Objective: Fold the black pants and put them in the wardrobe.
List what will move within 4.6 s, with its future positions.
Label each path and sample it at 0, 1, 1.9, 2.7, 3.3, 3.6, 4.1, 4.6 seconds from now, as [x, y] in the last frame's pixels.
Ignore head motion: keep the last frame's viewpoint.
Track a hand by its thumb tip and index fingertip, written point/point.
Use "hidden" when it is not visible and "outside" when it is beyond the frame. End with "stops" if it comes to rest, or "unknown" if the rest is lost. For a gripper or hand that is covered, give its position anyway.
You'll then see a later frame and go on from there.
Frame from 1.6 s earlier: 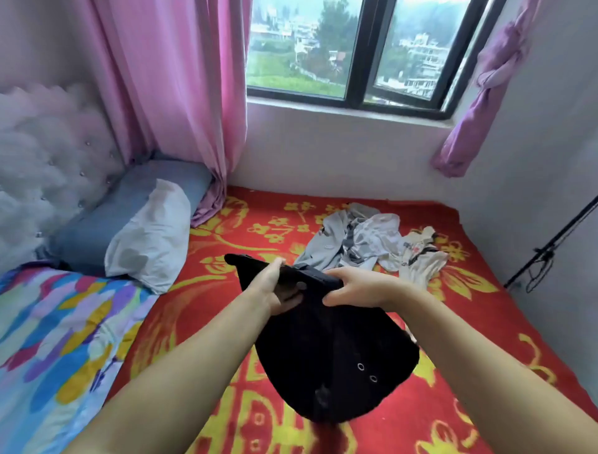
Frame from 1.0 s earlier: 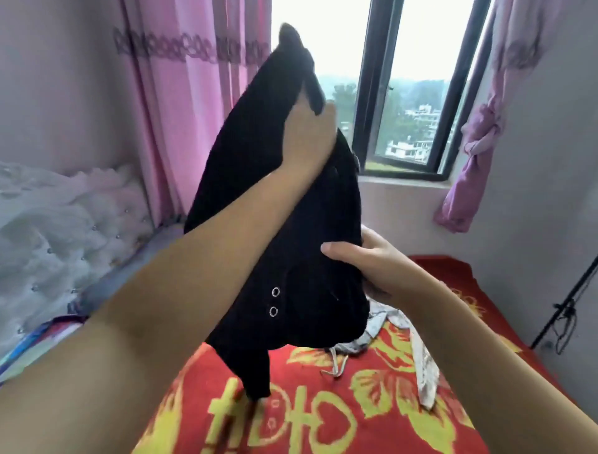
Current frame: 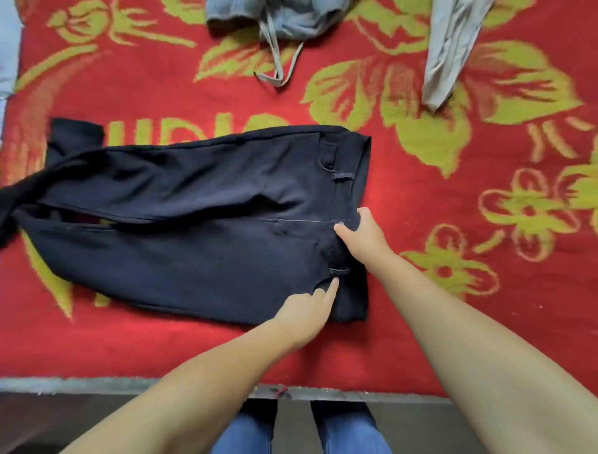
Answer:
black pants: [210, 225] [334, 238] [307, 234] [291, 257] [273, 274] [294, 276] [320, 296] [325, 286]
left hand: [313, 307]/[334, 272] [140, 262]/[124, 236] [146, 271]/[160, 256] [124, 178]/[139, 158] [67, 228]/[69, 230] [72, 309]/[94, 296] [345, 255]/[336, 241] [354, 328]/[361, 314]
right hand: [337, 224]/[348, 216] [229, 224]/[217, 189] [176, 289]/[186, 275] [250, 190]/[247, 168] [251, 230]/[251, 223] [245, 317]/[238, 305] [438, 186]/[412, 166] [541, 269]/[549, 253]

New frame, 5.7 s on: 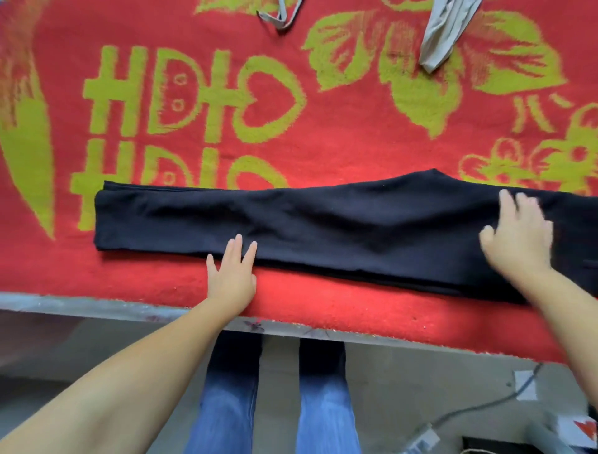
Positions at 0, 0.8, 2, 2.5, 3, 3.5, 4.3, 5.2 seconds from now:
black pants: [355, 229] [297, 219] [395, 231] [432, 224] [459, 237] [511, 235] [565, 238] [542, 235]
left hand: [246, 272]/[251, 238] [110, 203]/[101, 206] [246, 227]/[220, 195] [331, 249]/[322, 196] [374, 249]/[380, 216] [416, 186]/[428, 195] [530, 220]/[553, 187] [483, 247]/[527, 238]
right hand: [492, 233]/[515, 198] [231, 202]/[240, 175] [326, 206]/[333, 208] [301, 200]/[299, 200] [472, 239]/[487, 224] [414, 230]/[441, 191] [488, 245]/[542, 233] [492, 283]/[528, 249]

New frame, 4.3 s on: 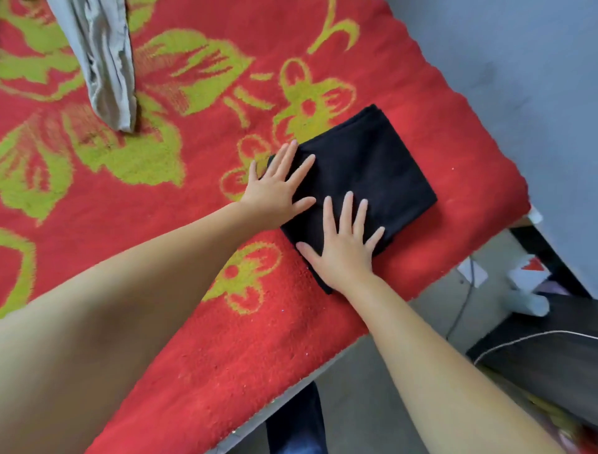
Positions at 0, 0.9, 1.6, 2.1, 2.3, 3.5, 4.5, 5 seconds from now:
black pants: [355, 183] [341, 187] [204, 231] outside outside outside outside outside
left hand: [312, 194]/[308, 153] [301, 242]/[324, 210] outside/[17, 275] unknown
right hand: [296, 242]/[329, 198] [336, 263]/[333, 216] [155, 274]/[62, 156] unknown

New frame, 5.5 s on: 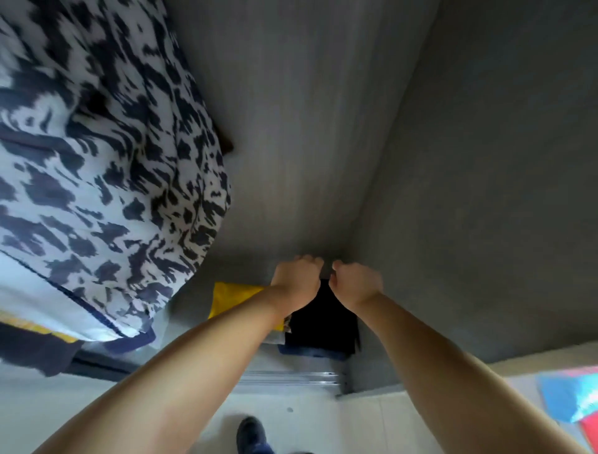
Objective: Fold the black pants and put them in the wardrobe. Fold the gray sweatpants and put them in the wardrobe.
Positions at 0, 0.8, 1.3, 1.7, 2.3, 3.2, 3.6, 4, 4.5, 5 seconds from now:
left hand: [314, 271]/[318, 258] [345, 370]/[354, 359] outside unknown
right hand: [334, 272]/[336, 268] [388, 386]/[396, 384] outside unknown

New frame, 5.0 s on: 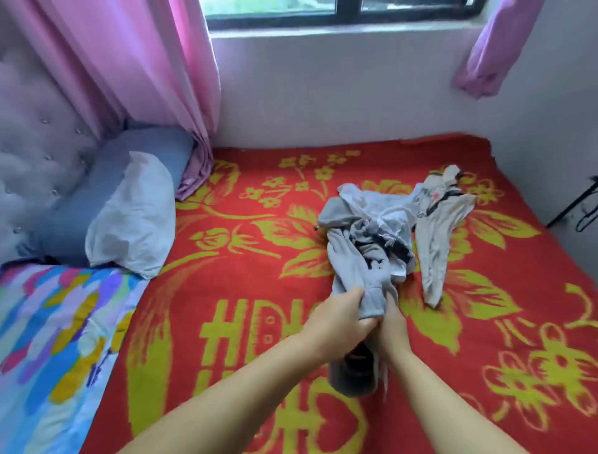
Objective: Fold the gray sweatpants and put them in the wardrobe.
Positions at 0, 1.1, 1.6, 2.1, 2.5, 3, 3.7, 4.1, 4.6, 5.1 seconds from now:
gray sweatpants: [360, 286] [285, 319] [25, 279] outside [268, 388] [260, 377] [390, 412] [385, 413] [372, 418] [367, 416]
left hand: [377, 309]/[359, 309] [58, 182]/[105, 188] outside [181, 313]/[191, 176] outside [392, 433]/[347, 406] [460, 424]/[457, 408] [246, 409]/[251, 383] [244, 405]/[242, 401] [250, 359]/[249, 352]
right hand: [364, 302]/[365, 293] [525, 83]/[476, 97] outside outside [457, 354]/[446, 346] [348, 360]/[365, 358] [554, 402]/[558, 385] [357, 409]/[355, 392] [360, 383]/[349, 383] [372, 367]/[370, 365]

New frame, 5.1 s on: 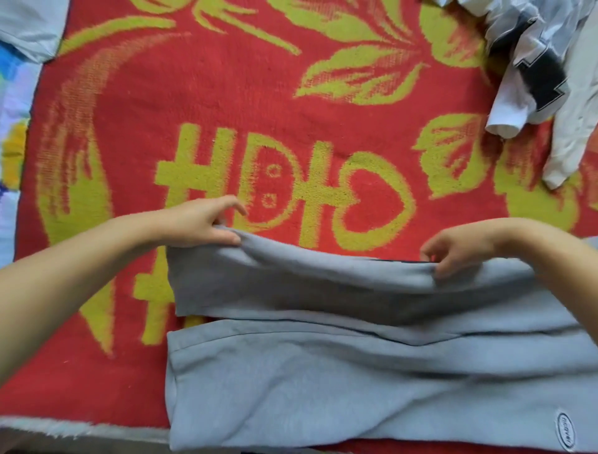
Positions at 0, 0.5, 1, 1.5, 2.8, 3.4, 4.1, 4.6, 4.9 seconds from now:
gray sweatpants: [411, 337] [406, 327] [406, 320] [414, 349] [423, 340] [468, 337] [470, 345] [416, 326] [433, 337]
left hand: [238, 237]/[237, 227] [240, 237]/[234, 233] [203, 347]/[201, 341] [168, 374]/[150, 373] [417, 388]/[414, 355] [489, 418]/[507, 398] [491, 366]/[495, 357] [334, 209]/[336, 185] [248, 219]/[252, 221]
right hand: [435, 274]/[436, 274] [371, 256]/[364, 252] [367, 334]/[366, 317] [372, 378]/[381, 373] [560, 396]/[543, 374] outside outside [552, 235]/[544, 216] [587, 238]/[597, 231]

